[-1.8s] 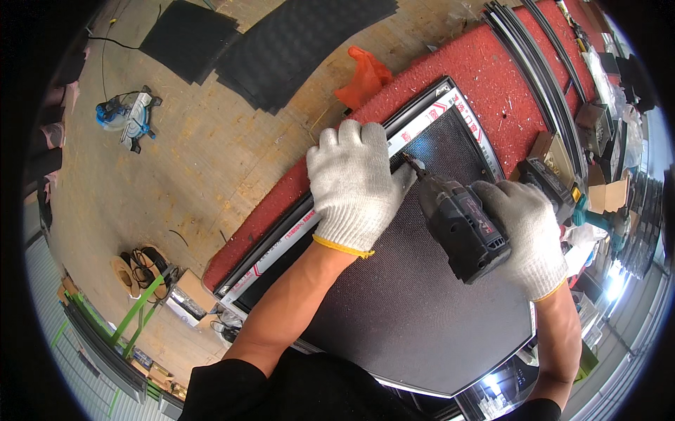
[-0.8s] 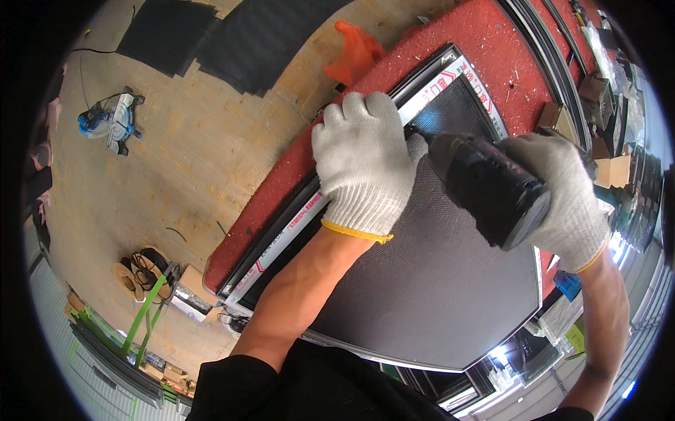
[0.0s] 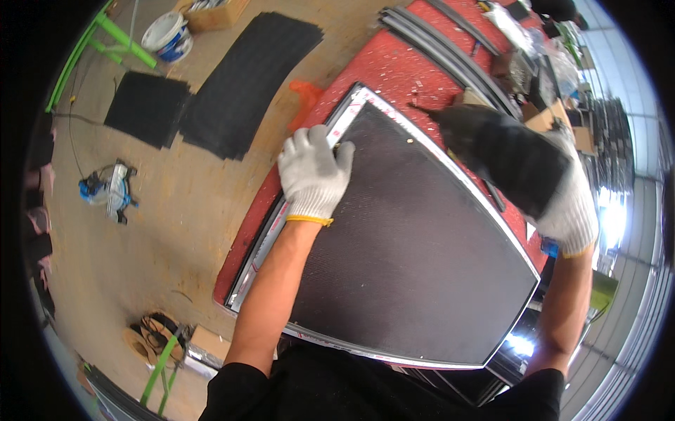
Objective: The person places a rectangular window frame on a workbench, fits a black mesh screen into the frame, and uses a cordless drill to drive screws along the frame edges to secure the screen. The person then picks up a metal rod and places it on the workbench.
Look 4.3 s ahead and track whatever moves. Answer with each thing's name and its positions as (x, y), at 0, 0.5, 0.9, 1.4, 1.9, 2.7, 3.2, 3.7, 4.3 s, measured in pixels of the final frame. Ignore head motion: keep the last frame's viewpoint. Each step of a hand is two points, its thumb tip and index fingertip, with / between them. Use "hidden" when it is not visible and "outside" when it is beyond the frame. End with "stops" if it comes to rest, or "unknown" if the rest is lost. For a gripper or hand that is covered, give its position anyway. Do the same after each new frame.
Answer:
black cordless drill: (501, 153) (568, 241) (550, 207) stops
left hand: (347, 147)/(324, 138) (364, 184)/(357, 142) (364, 198)/(358, 159) (367, 204)/(362, 166) (329, 265)/(323, 230) (148, 222)/(147, 209) (285, 77)/(295, 64) (396, 65)/(402, 56) (404, 68)/(399, 61)
right hand: (504, 190)/(507, 138) (557, 224)/(570, 218) (544, 194)/(559, 187) (455, 261)/(475, 254) (381, 266)/(406, 251) (288, 226)/(313, 221) (273, 221)/(301, 215) (279, 226)/(313, 227) (279, 230)/(314, 233)

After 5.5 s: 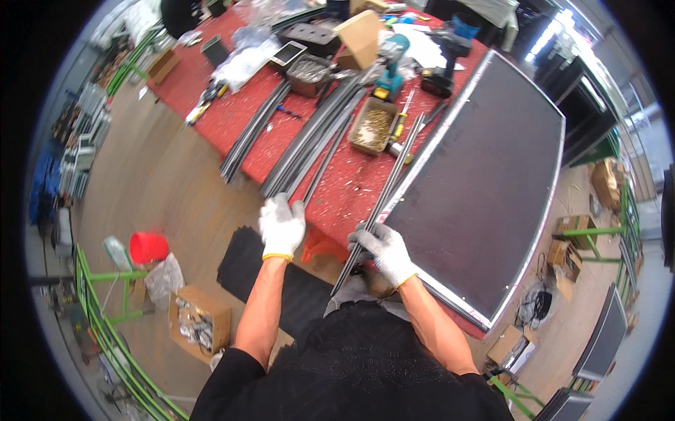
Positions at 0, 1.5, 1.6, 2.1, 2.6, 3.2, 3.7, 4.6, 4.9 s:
short gray trim strip: (378, 210) (457, 194) (454, 197) (424, 250) (431, 264) (430, 270) (428, 262) (421, 273) (422, 272)
short gray trim strip: (384, 204) (508, 210) stops
left hand: (300, 204)/(292, 204) (434, 262)/(422, 260) (439, 263)/(428, 259) (431, 254)/(444, 235) (412, 247)/(415, 241) (408, 253)/(413, 247) (424, 258)/(424, 253) (361, 239)/(375, 232) (361, 236)/(374, 229)
right hand: (359, 233)/(357, 229) (437, 239)/(436, 227) (439, 235)/(433, 228) (449, 292)/(452, 280) (447, 279)/(450, 275) (454, 291)/(453, 283) (462, 292)/(461, 286) (451, 304)/(455, 288) (456, 305)/(458, 290)

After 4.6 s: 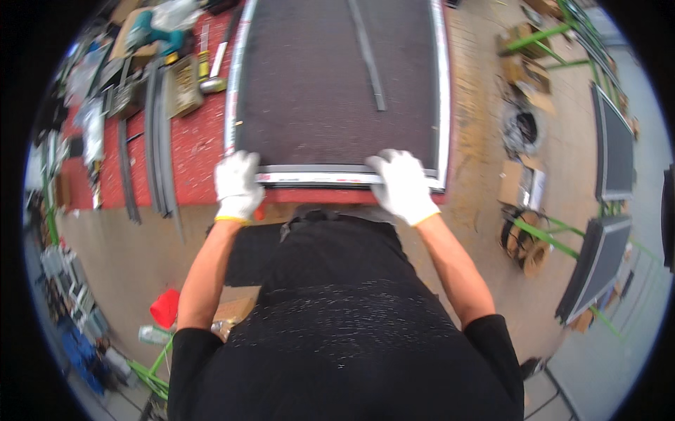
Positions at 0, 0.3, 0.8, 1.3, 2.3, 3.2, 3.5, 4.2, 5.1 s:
short gray trim strip: (329, 168) (332, 167) (336, 166) (333, 168) (329, 171) (297, 171) (294, 164) (326, 174) (326, 174)
mallet with black grip: (223, 49) (223, 49) (223, 49) (223, 49) (223, 49) (223, 49) (223, 49) (227, 44) (431, 130)
left hand: (248, 179)/(254, 165) (247, 177)/(251, 162) (253, 180)/(259, 167) (261, 174)/(263, 165) (372, 195)/(371, 184) (249, 185)/(237, 171) (248, 186)/(239, 173) (233, 68)/(231, 62) (401, 157)/(386, 153)
right hand: (381, 181)/(372, 162) (387, 179)/(378, 163) (425, 182)/(420, 167) (425, 181)/(421, 168) (419, 172)/(420, 169) (251, 166)/(260, 154) (262, 162)/(270, 156) (369, 151)/(374, 143) (402, 137)/(397, 115)

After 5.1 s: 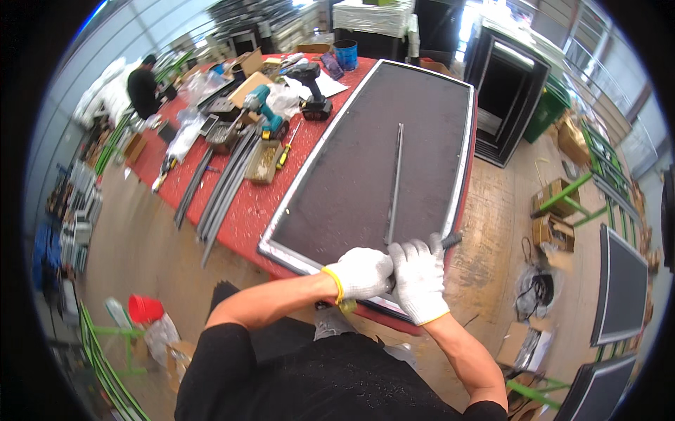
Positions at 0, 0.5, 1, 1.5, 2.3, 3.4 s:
short gray trim strip: (397, 181) (387, 172) (455, 135) (517, 99) (456, 101) (414, 98)
mallet with black grip: (413, 263) (487, 325) (549, 242) (543, 147) (498, 69) (426, 59)
left hand: (389, 283)/(381, 278) (381, 223)/(370, 222) (460, 192)/(452, 194) (531, 156)/(523, 153) (462, 115)/(456, 115) (430, 102)/(425, 106)
right hand: (397, 268)/(397, 249) (475, 321)/(472, 315) (537, 231)/(539, 234) (534, 142)/(532, 141) (495, 75)/(491, 72) (425, 68)/(424, 66)

